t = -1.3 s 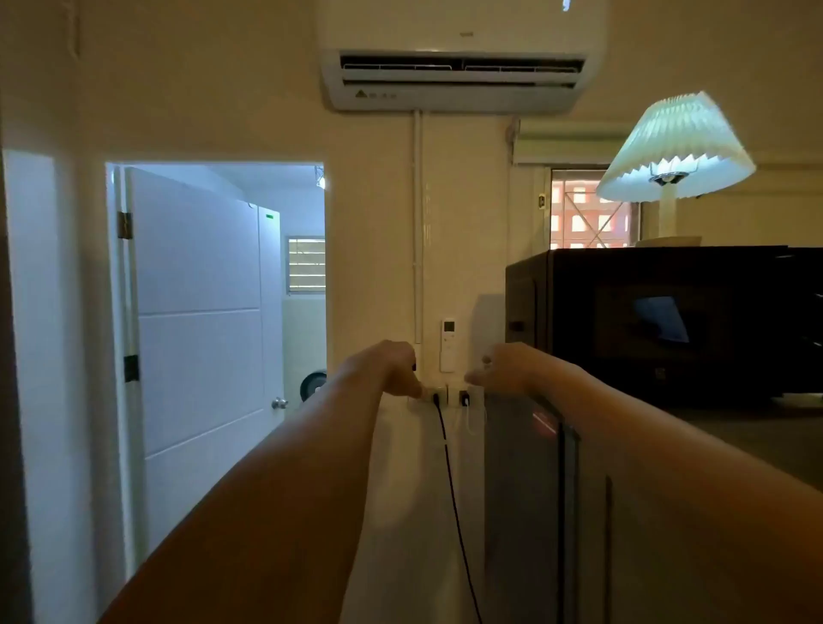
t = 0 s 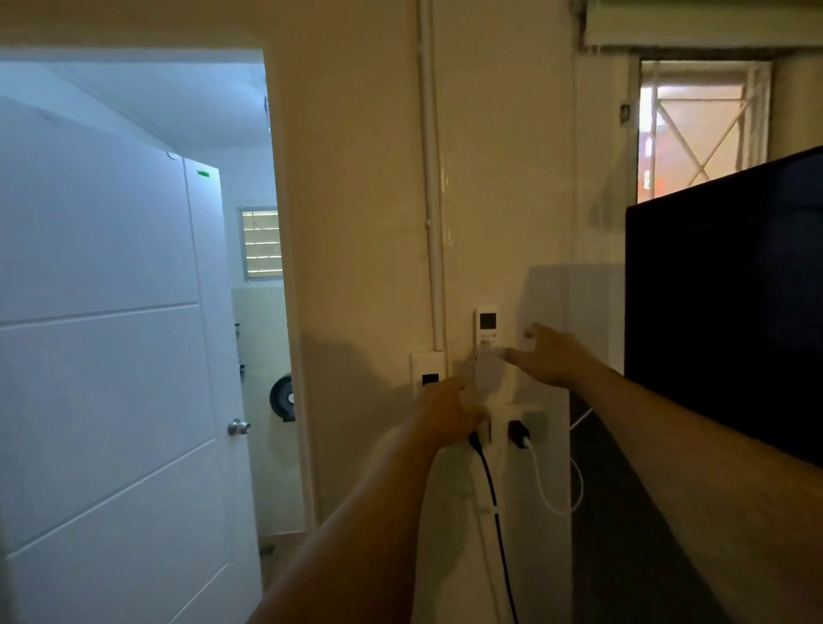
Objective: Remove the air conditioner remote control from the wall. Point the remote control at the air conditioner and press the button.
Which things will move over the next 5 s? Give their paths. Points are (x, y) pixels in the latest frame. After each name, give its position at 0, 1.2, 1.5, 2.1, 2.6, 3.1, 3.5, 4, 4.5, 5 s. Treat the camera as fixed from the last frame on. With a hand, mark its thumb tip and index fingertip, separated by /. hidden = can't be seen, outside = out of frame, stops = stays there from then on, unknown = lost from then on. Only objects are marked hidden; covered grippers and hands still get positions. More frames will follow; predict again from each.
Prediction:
white air conditioner remote control: (486, 346) (485, 344) (484, 343) (496, 301) (500, 265) (522, 164) (596, 93) (653, 47) (667, 24) (665, 26)
left hand: (487, 408)/(473, 390) (482, 369)/(476, 367) (481, 368)/(477, 369) (467, 314)/(474, 326) (497, 280)/(498, 284) (528, 175)/(522, 176) (605, 97)/(592, 101) (660, 50)/(643, 57) (673, 24)/(658, 29) (670, 26)/(653, 28)
right hand: (493, 347)/(525, 331) (470, 317)/(494, 319) (467, 318)/(493, 317) (475, 271)/(504, 265) (490, 221)/(510, 231) (534, 184)/(532, 175) (617, 77)/(615, 89) (668, 21)/(671, 32) outside/(683, 6) outside/(678, 6)

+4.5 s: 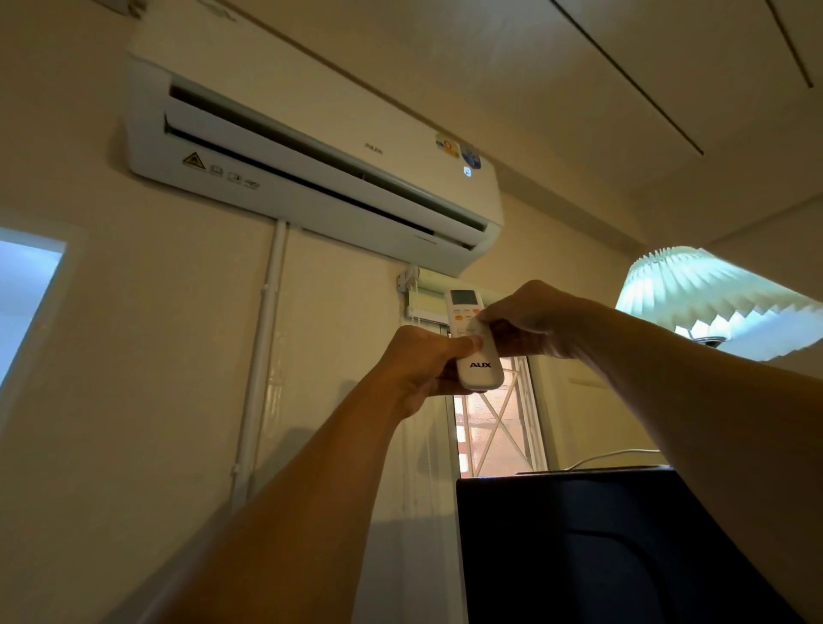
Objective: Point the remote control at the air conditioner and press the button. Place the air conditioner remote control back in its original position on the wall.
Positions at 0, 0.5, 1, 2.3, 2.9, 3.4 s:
white air conditioner remote control: (473, 338) (472, 340) (426, 391) outside outside outside
left hand: (477, 339)/(467, 339) (476, 341)/(463, 338) (432, 407)/(421, 407) outside outside outside
right hand: (478, 320)/(481, 327) (476, 321)/(478, 326) (422, 331)/(436, 349) (277, 574)/(311, 583) (281, 581)/(315, 594) (273, 618)/(311, 615)

